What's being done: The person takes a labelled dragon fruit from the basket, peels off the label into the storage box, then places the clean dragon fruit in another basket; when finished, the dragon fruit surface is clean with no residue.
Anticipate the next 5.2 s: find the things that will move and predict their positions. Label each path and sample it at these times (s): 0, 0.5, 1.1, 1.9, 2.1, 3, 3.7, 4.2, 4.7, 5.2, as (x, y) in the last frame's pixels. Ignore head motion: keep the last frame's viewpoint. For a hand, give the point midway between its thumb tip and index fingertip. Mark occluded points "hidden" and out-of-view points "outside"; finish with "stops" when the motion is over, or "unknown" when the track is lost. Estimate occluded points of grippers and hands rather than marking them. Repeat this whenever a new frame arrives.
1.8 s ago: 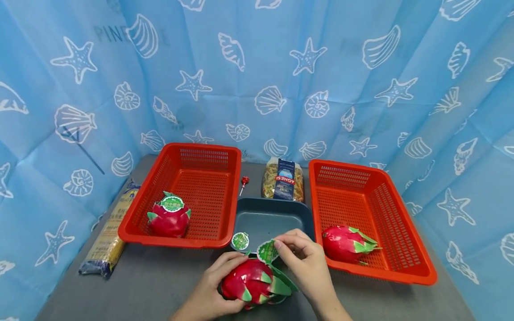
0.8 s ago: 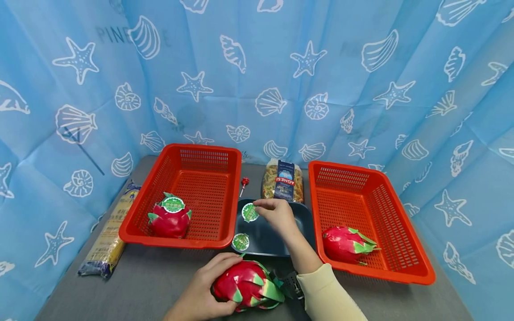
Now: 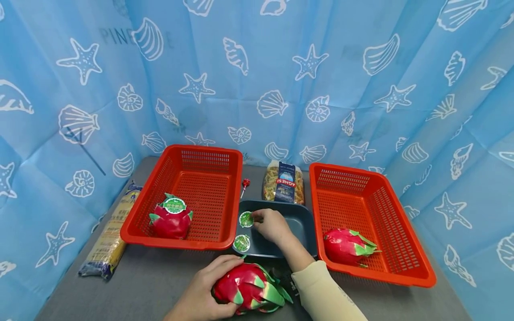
pink dragon fruit: (245, 287) (244, 287) (245, 287) (247, 288) (247, 287) (254, 289) (299, 242) (341, 199) (352, 202) (349, 215)
left hand: (248, 281) (247, 280) (248, 281) (249, 283) (248, 282) (254, 286) (296, 237) (341, 195) (356, 195) (349, 213)
right hand: (256, 222) (254, 226) (271, 218) (401, 250) (424, 263) (435, 269) stops

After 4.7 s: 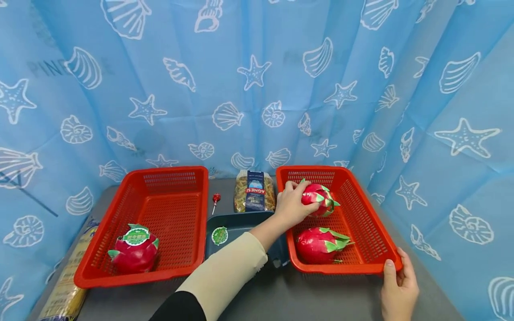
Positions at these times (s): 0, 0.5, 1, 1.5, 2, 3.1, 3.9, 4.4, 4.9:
pink dragon fruit: (316, 200) (316, 212) (308, 205) stops
left hand: (320, 192) (317, 210) (316, 210) (284, 218) (215, 241) (99, 268) stops
right hand: (399, 252) (398, 252) (399, 252) (399, 252) (399, 251) (399, 251) (346, 225) (251, 209) (177, 205)

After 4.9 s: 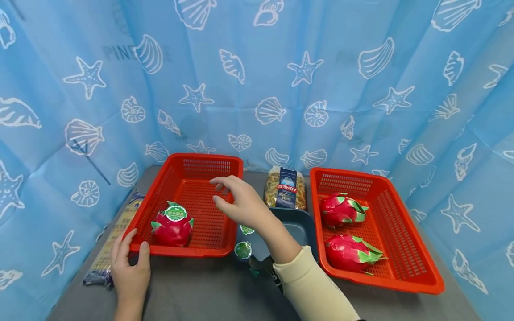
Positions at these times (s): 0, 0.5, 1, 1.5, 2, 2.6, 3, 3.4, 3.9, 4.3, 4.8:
pink dragon fruit: (173, 228) (173, 228) (173, 228) (173, 228) (169, 222) (179, 204) (209, 210) (250, 255) (258, 311) (266, 305) (265, 294)
round green sticker label: (175, 213) (175, 213) (175, 213) (175, 213) (166, 212) (177, 195) (216, 198) (261, 247) (265, 310) (275, 300) (275, 290)
right hand: (217, 192) (187, 196) (184, 207) (190, 208) (189, 205) (206, 191) (243, 197) (283, 243) (292, 305) (299, 305) (295, 300)

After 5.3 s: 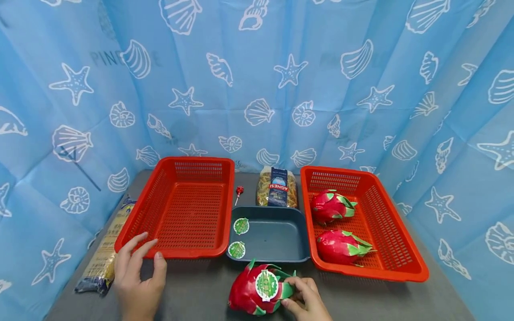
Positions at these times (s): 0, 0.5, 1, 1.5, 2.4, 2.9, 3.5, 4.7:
pink dragon fruit: (258, 290) (256, 289) (256, 288) (253, 288) (251, 288) (250, 288) (252, 290) (240, 293)
round green sticker label: (267, 285) (264, 284) (264, 283) (261, 282) (258, 281) (259, 281) (258, 237) (256, 244)
left hand: (162, 246) (228, 267) (260, 286) (257, 282) (254, 284) (254, 283) (249, 286) (236, 284)
right hand: (288, 294) (286, 291) (286, 291) (282, 281) (267, 272) (269, 269) (271, 231) (267, 241)

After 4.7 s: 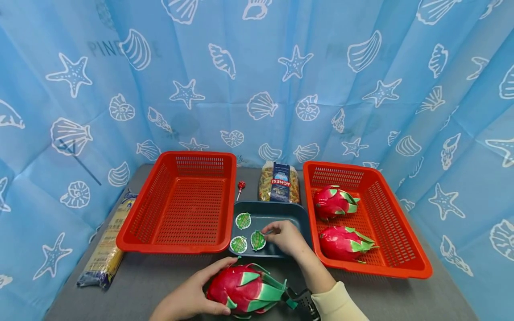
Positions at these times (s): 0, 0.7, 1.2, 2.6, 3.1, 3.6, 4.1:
pink dragon fruit: (243, 289) (242, 289) (242, 289) (247, 286) (254, 290) (298, 224) (354, 203)
left hand: (238, 280) (238, 281) (238, 281) (245, 285) (248, 284) (287, 226) (358, 198)
right hand: (269, 237) (269, 238) (281, 227) (429, 246) (425, 254) (430, 254) (430, 255)

